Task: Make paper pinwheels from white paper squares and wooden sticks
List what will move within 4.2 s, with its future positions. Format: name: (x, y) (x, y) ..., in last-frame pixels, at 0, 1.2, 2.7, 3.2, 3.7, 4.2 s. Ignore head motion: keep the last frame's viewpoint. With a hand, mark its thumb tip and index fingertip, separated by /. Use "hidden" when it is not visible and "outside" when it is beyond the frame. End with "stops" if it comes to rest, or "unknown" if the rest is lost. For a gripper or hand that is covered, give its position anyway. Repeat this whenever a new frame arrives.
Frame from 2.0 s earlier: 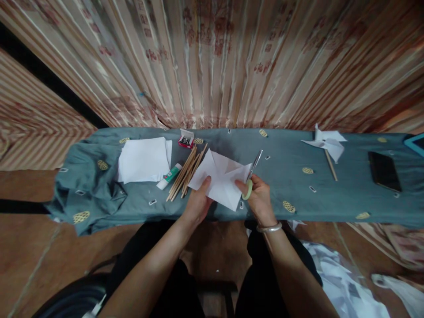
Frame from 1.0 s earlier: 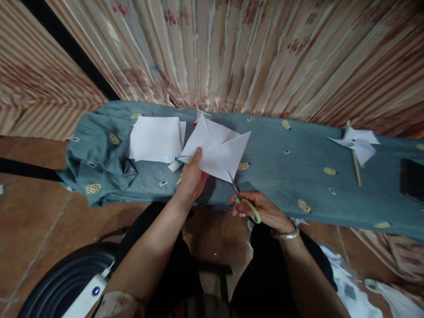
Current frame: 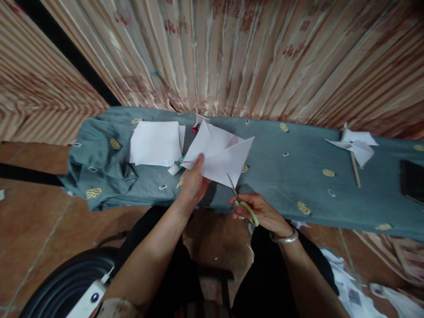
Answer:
white paper square with diagonal cuts: (217, 153) (220, 153) (223, 156) (226, 158) stops
left hand: (203, 155)/(206, 150) (204, 155)/(205, 147) (208, 158)/(207, 150) (211, 159)/(206, 149) stops
right hand: (232, 209)/(232, 212) (230, 211)/(231, 207) (229, 207)/(230, 204) stops

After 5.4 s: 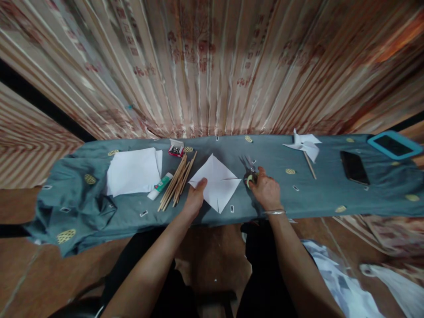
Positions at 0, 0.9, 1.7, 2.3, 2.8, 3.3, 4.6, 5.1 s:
left hand: (208, 179)/(204, 173) (216, 196)/(222, 188) (217, 198)/(220, 188) (217, 198)/(221, 186) (216, 198)/(220, 187) (217, 198)/(220, 188) (213, 195)/(218, 183) (160, 178)/(162, 172)
right hand: (250, 180)/(259, 168) (228, 176)/(226, 177) (233, 177)/(231, 177) (214, 180)/(207, 179) (217, 177)/(209, 176) (216, 175)/(209, 173) (226, 169)/(224, 160) (236, 180)/(233, 172)

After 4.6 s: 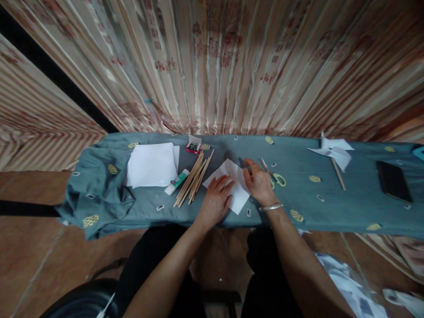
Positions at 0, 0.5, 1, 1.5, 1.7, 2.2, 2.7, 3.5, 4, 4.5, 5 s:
green and white glue stick: (178, 180) (178, 180) (182, 179) (199, 175) (230, 194) (237, 188) (251, 174) (243, 175) (244, 175) (240, 174) (237, 176)
white glue stick cap: (170, 189) (178, 190) (187, 190) (198, 191) (223, 207) (231, 201) hidden hidden hidden hidden hidden
left hand: (231, 196)/(236, 184) (181, 174)/(182, 168) (183, 183)/(183, 174) (200, 173)/(200, 167) (232, 187)/(231, 183) (242, 195)/(241, 201) (229, 202)/(235, 194) (227, 204)/(236, 200) (234, 205)/(238, 200) stops
right hand: (247, 169)/(244, 160) (257, 182)/(253, 174) (252, 189)/(246, 181) (238, 190)/(233, 184) (234, 187)/(225, 183) (240, 185)/(236, 180) (246, 174)/(248, 173) (235, 179)/(240, 174) (235, 178)/(242, 177) (232, 179)/(239, 176) (231, 181)/(237, 178)

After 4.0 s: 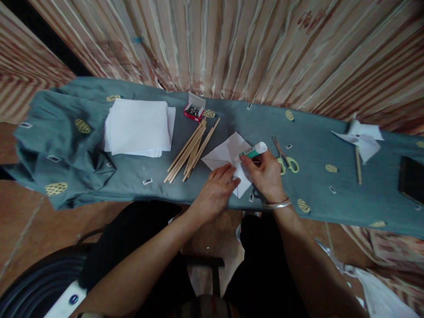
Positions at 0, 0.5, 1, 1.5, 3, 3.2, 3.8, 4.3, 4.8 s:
green and white glue stick: (253, 153) (249, 152) (245, 153) (243, 155) (247, 156) (248, 156) (248, 153) stops
right hand: (240, 156)/(248, 156) (237, 157)/(245, 155) (236, 159)/(242, 156) (235, 161)/(238, 156) (238, 162)/(242, 157) stops

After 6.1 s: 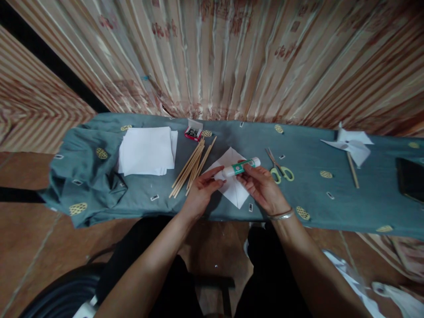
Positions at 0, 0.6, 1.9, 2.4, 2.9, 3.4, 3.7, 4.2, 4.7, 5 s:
green and white glue stick: (240, 167) (236, 171) (174, 170) stops
white glue stick cap: (219, 177) (220, 177) (163, 178) stops
left hand: (227, 182)/(224, 168) (226, 182)/(224, 172) (203, 192)/(208, 183) (227, 200)/(231, 195) (229, 187)/(231, 187) (229, 183)/(230, 184) stops
right hand: (245, 166)/(241, 164) (237, 172)/(237, 170) (252, 187)/(244, 180) (253, 192)/(245, 184) (245, 185)/(242, 182) (238, 182)/(238, 181) (237, 182)/(237, 184) (238, 180)/(237, 181) (243, 185)/(232, 177) (242, 185)/(231, 177)

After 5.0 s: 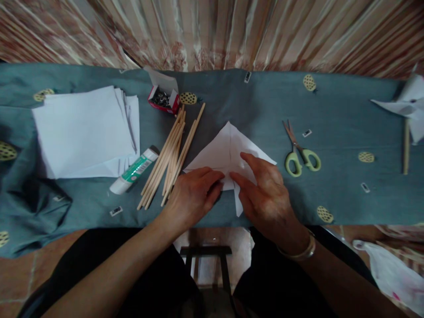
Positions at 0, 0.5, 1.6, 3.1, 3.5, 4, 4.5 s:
white paper square with diagonal cuts: (231, 164) (231, 163) (231, 163) (231, 168) (235, 178) (240, 181) (240, 181)
left hand: (221, 183)/(223, 180) (221, 183)/(222, 181) (220, 182)/(223, 180) (220, 191)/(226, 187) (210, 190)/(223, 186) (227, 204)/(236, 194) (242, 221)/(243, 212)
right hand: (243, 188)/(227, 176) (240, 186)/(226, 176) (238, 181)/(227, 172) (265, 160)/(261, 144) (260, 182)/(263, 166) (273, 195)/(275, 179) (274, 202)/(255, 187)

